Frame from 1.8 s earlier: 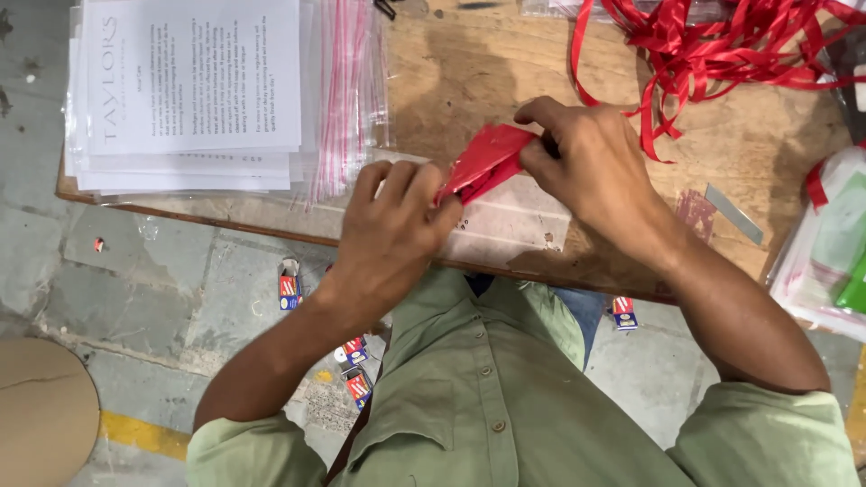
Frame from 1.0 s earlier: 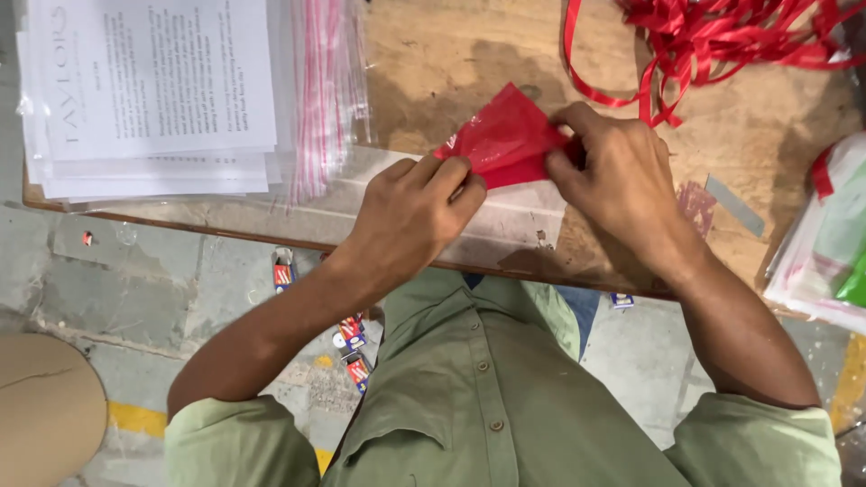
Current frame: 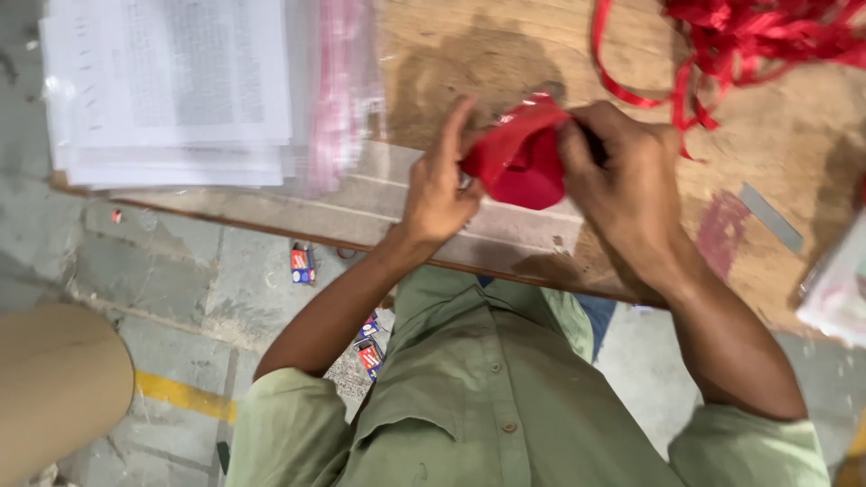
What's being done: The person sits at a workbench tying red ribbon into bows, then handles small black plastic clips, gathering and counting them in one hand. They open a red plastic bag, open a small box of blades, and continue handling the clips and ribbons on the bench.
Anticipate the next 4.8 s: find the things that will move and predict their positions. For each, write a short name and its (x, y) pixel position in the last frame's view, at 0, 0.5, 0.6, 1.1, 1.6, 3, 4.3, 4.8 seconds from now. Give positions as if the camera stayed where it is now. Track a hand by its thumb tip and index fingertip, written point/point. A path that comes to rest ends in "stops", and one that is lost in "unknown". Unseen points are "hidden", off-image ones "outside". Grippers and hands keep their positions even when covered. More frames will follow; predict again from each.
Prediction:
red plastic bag: (521, 156) (527, 129) (532, 140) (555, 143) (510, 213) (505, 214) (500, 206) (554, 113)
left hand: (483, 175)/(470, 99) (496, 152)/(485, 106) (499, 160)/(483, 98) (497, 182)/(498, 99) (466, 215)/(493, 145) (452, 215)/(482, 143) (455, 215)/(475, 139) (490, 184)/(495, 90)

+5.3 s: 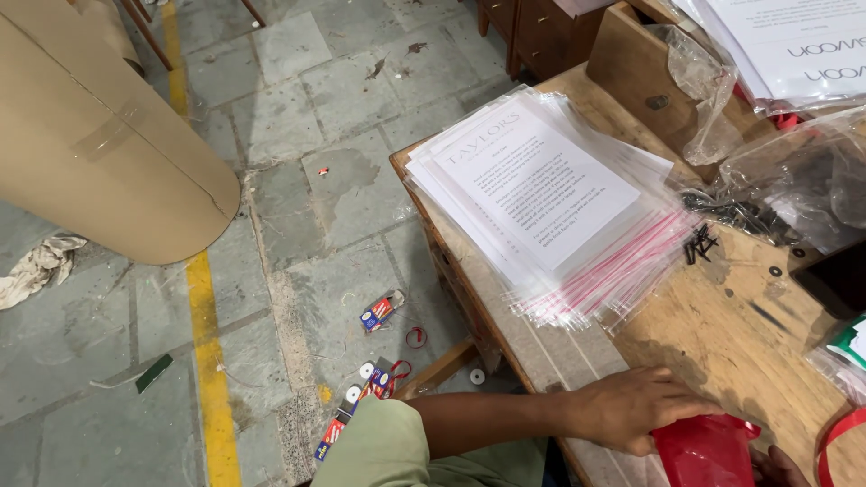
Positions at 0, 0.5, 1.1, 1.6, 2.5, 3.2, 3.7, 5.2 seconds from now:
red plastic bag: (706, 453) (706, 459) (707, 461) (706, 459) (678, 454) (672, 482) (681, 426) (689, 416)
left hand: (652, 450)/(725, 408) (660, 460)/(724, 413) (657, 452)/(725, 413) (647, 445)/(721, 409) (639, 452)/(704, 413) (628, 450)/(700, 429) (629, 412)/(700, 386) (636, 440)/(685, 371)
right hand: (767, 437)/(722, 435) (772, 448)/(724, 444) (774, 450)/(730, 449) (774, 450)/(732, 447) (755, 479)/(719, 455) outside/(737, 473) (748, 432)/(727, 393) (814, 446)/(803, 424)

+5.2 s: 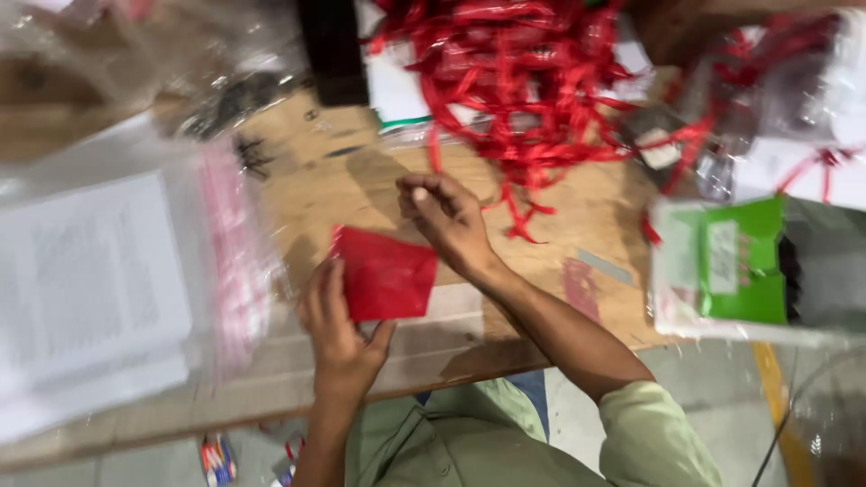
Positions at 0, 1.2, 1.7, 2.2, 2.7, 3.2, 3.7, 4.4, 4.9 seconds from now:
red plastic bag: (383, 275) (427, 332) (404, 357) (393, 345) (379, 326) (407, 313) (403, 318) stops
blue and red box of nylon sleeves: hidden hidden hidden hidden hidden (716, 64) (589, 296) (551, 395) (537, 378)
left hand: (395, 320)/(341, 261) (436, 384)/(375, 315) (419, 402)/(356, 343) (401, 393)/(343, 332) (324, 341)/(322, 315) (421, 356)/(351, 295) (465, 432)/(418, 380) (528, 430)/(537, 345) (531, 415)/(535, 340)
right hand: (432, 187)/(418, 177) outside unknown

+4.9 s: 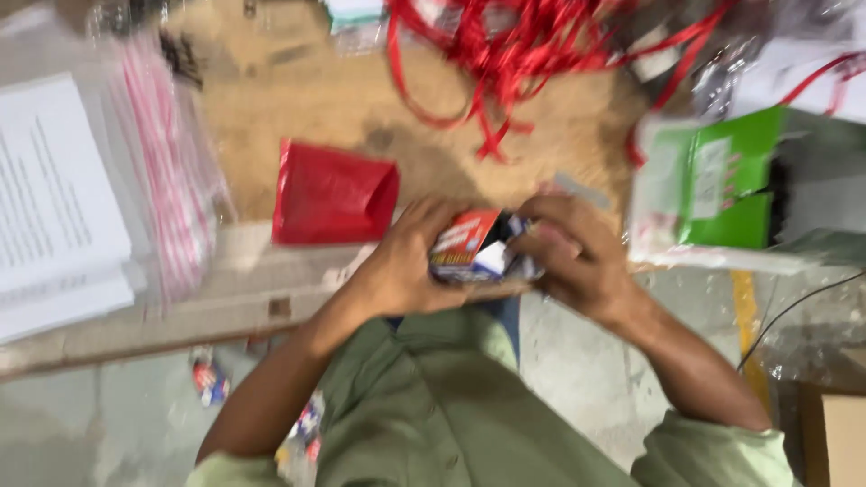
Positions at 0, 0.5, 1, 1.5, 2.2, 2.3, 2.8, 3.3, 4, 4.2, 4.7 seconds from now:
blue and red box of nylon sleeves: (476, 248) (464, 232) (460, 196) (471, 171) (468, 166) (466, 163) (439, 155) (417, 163) (407, 166) (401, 165) (392, 163)
pile of grey plastic wall plugs: hidden (486, 228) hidden hidden hidden hidden (490, 166) (475, 178) (466, 179) (457, 169) (453, 163)
left hand: (471, 286)/(475, 207) (475, 270)/(454, 194) (449, 225)/(473, 153) (509, 223)/(515, 96) (507, 213)/(498, 108) (503, 210)/(488, 106) (458, 204)/(436, 108) (427, 205)/(399, 119) (412, 203)/(387, 119) (405, 200)/(380, 120) (391, 190)/(372, 117)
right hand: (526, 262)/(513, 242) (520, 281)/(538, 221) (518, 148)/(499, 149) (526, 145)/(493, 134) (522, 140)/(499, 127) (524, 141)/(506, 126) (484, 184)/(481, 125) (456, 208)/(461, 145) (470, 201)/(453, 160) (484, 189)/(472, 167) (460, 203)/(437, 168)

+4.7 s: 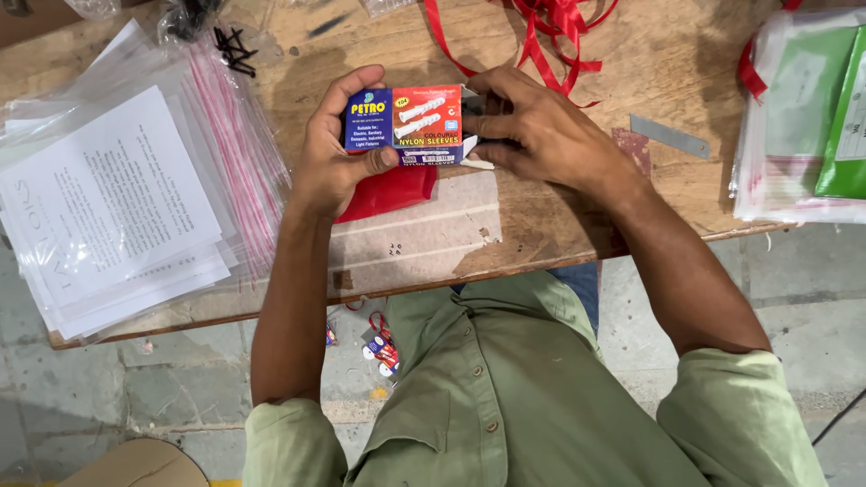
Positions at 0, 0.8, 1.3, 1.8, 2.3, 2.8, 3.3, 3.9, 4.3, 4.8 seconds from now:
blue and red box of nylon sleeves: (403, 124) (379, 125) (394, 128) (368, 123) (378, 111) (356, 80) outside (349, 53) hidden hidden
pile of grey plastic wall plugs: (476, 115) (494, 134) (495, 126) (496, 119) (506, 121) stops
left hand: (402, 155)/(380, 74) (365, 147)/(350, 72) (378, 154)/(371, 75) (348, 150)/(340, 71) (337, 152)/(346, 64) (402, 132)/(325, 51) (407, 21)/outside (393, 101)/(341, 67) (499, 186)/(506, 158) (495, 172)/(495, 147)
right hand: (485, 160)/(455, 124) (508, 156)/(490, 114) (479, 152)/(465, 117) (518, 132)/(503, 104) (445, 146)/(447, 14) (372, 141)/outside (406, 51)/outside (570, 112)/(550, 84) (547, 167)/(534, 139) (559, 184)/(554, 153)

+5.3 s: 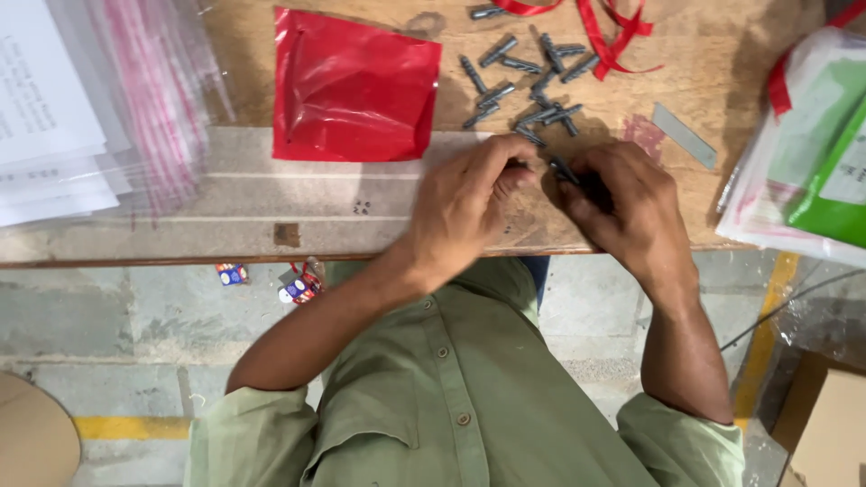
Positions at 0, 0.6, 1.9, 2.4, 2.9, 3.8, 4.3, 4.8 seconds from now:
handful of grey plastic wall plugs: (564, 170) (559, 176) (486, 193) (485, 192) (472, 188) (475, 192) (479, 186) (475, 196)
pair of grey plastic wall plugs: hidden hidden hidden (563, 141) (572, 154) (596, 157) (539, 146) (481, 190)
left hand: (531, 171)/(524, 152) (453, 157)/(519, 139) (434, 154)/(504, 126) (438, 157)/(501, 123) (426, 157)/(489, 120) (422, 161)/(488, 123) (424, 150)/(489, 109) (438, 164)/(493, 131)
right hand: (568, 196)/(582, 165) (552, 203)/(572, 178) (584, 166)/(591, 150) (572, 156)/(576, 148) (581, 178)/(594, 138) (613, 176)/(593, 145) (542, 161)/(553, 135) (493, 213)/(493, 185)

